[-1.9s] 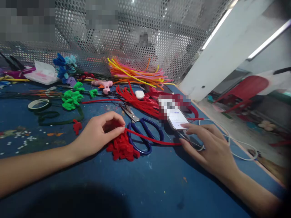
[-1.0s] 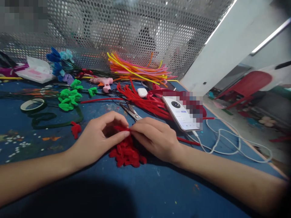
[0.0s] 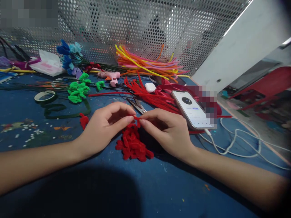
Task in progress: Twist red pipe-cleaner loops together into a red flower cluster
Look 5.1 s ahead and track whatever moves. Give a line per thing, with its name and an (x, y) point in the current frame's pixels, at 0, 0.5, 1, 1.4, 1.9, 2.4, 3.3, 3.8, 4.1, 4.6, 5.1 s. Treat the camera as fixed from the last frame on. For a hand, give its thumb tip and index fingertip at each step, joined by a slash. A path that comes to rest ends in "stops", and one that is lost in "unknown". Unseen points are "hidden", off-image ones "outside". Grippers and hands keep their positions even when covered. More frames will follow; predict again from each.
red pipe cleaner: (137, 119) (141, 121) (138, 121) (136, 123) (136, 127) (145, 138) (146, 135) (144, 135) (146, 129) (141, 123) (137, 122)
left hand: (134, 116)/(135, 116) (135, 124)/(132, 123) (135, 125)/(130, 123) (136, 126)/(131, 125) (136, 123)/(129, 122) (143, 136)/(137, 132) (142, 129)/(138, 137) (143, 130)/(136, 136) (140, 127)/(135, 131) (137, 117)/(132, 125) (136, 123)/(137, 124)
right hand: (141, 121)/(139, 122) (140, 124)/(143, 130) (144, 125)/(140, 126) (145, 131)/(138, 130) (140, 128)/(138, 131) (145, 132)/(145, 140) (146, 133)/(139, 136) (143, 134)/(143, 135) (141, 131)/(141, 133) (136, 126)/(139, 126) (137, 128)/(141, 132)

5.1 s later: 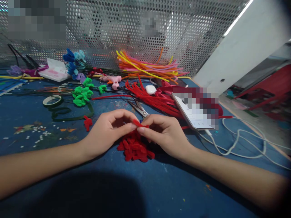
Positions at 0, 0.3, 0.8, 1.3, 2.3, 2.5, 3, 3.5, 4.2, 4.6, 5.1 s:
red pipe cleaner: (137, 124) (139, 130) (139, 134) (138, 137) (179, 128) (178, 128) (179, 128) (139, 150) (136, 127) (139, 132) (146, 116)
left hand: (137, 124)/(137, 125) (137, 131)/(138, 131) (137, 136)/(136, 135) (138, 141)/(136, 132) (135, 144)/(137, 134) (131, 145)/(138, 142) (137, 146)/(147, 139) (135, 157)/(147, 147) (134, 128)/(133, 118) (133, 138)/(130, 138) (131, 149)/(128, 153)
right hand: (137, 129)/(141, 133) (135, 139)/(139, 144) (133, 143)/(140, 149) (132, 147)/(138, 151) (130, 150)/(136, 156) (131, 149)/(137, 156) (133, 148)/(144, 155) (134, 148)/(140, 154) (135, 133)/(137, 143) (141, 133)/(137, 130) (141, 148)/(136, 149)

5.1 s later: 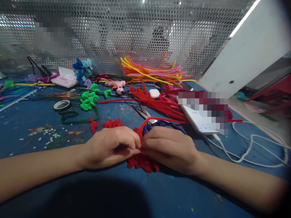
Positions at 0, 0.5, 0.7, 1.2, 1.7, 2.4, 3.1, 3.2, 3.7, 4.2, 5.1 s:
red pipe cleaner: (150, 119) (151, 117) (149, 119) (150, 122) (152, 124) (155, 116) (156, 114) (156, 117) (159, 122) (160, 126) (143, 137)
left hand: (135, 152)/(132, 156) (139, 152)/(139, 151) (140, 152)/(145, 151) (137, 154)/(141, 157) (136, 155)/(139, 159) (137, 139)/(133, 139) (139, 130)/(128, 123) (139, 132)/(129, 125) (141, 134)/(123, 123) (142, 128)/(129, 118) (142, 136)/(136, 127)
right hand: (145, 152)/(141, 152) (147, 151)/(141, 154) (146, 152)/(141, 152) (145, 156)/(140, 156) (142, 157)/(141, 160) (145, 139)/(149, 147) (145, 131)/(146, 132) (145, 133)/(144, 136) (141, 140)/(145, 148) (138, 135)/(138, 140) (142, 141)/(149, 153)

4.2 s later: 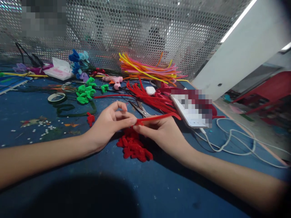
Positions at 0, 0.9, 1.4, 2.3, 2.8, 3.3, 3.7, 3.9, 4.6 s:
red pipe cleaner: (156, 118) (140, 129) (138, 125) (141, 129) (137, 131) (137, 132) (139, 132) (139, 128) (141, 127)
left hand: (139, 120)/(126, 111) (139, 128)/(133, 119) (141, 124)/(128, 118) (141, 129)/(134, 123) (134, 130)/(138, 132) (135, 132)/(138, 134) (136, 133)/(139, 135) (137, 130)/(139, 129) (138, 128)/(139, 133)
right hand: (135, 126)/(134, 131) (139, 132)/(145, 143) (140, 131)/(146, 142) (137, 134)/(147, 145) (138, 133)/(141, 143) (140, 134)/(139, 142) (138, 135)/(143, 145) (138, 131)/(143, 143) (140, 130)/(144, 142)

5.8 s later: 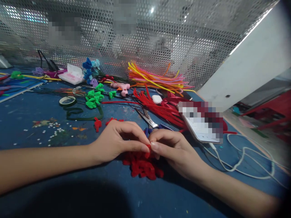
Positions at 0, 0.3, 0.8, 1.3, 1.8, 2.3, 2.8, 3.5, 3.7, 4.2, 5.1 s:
red pipe cleaner: (149, 149) (148, 147) (148, 134) (145, 129) (148, 160) (156, 176) (157, 177) (159, 176) (156, 173) (177, 131) (149, 135)
left hand: (149, 150)/(151, 148) (150, 147)/(149, 147) (147, 134)/(148, 136) (149, 134)/(143, 129) (137, 120)/(127, 113) (141, 126)/(129, 117) (146, 134)/(126, 128) (149, 142)/(131, 130) (150, 144)/(132, 130) (157, 165)/(141, 144) (151, 139)/(139, 129)
right hand: (149, 146)/(151, 150) (149, 145)/(151, 149) (148, 137)/(147, 141) (148, 130)/(149, 135) (154, 186)/(137, 186) (143, 161)/outside (142, 147)/(141, 203) (156, 141)/(144, 138) (161, 134)/(157, 138) unknown

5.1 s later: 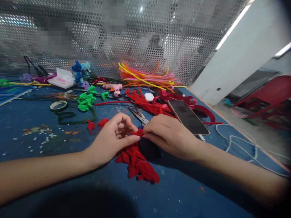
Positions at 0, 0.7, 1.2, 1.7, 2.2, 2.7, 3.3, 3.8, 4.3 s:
red pipe cleaner: (139, 133) (209, 124) (190, 143) (137, 170) (135, 174) (125, 171) (198, 118) (204, 118) (200, 150)
left hand: (141, 137)/(129, 128) (140, 129)/(138, 130) (137, 127)/(140, 123) (135, 126)/(131, 119) (140, 134)/(138, 131) (139, 133)/(137, 131) (136, 136)/(131, 129) (142, 135)/(134, 127) (138, 131)/(128, 120)
right hand: (145, 135)/(144, 136) (148, 132)/(147, 134) (141, 150)/(132, 148) (143, 132)/(140, 125) (140, 137)/(139, 138) (138, 135)/(141, 131) (141, 134)/(141, 136) (139, 131)/(145, 130) (142, 130)/(143, 133)

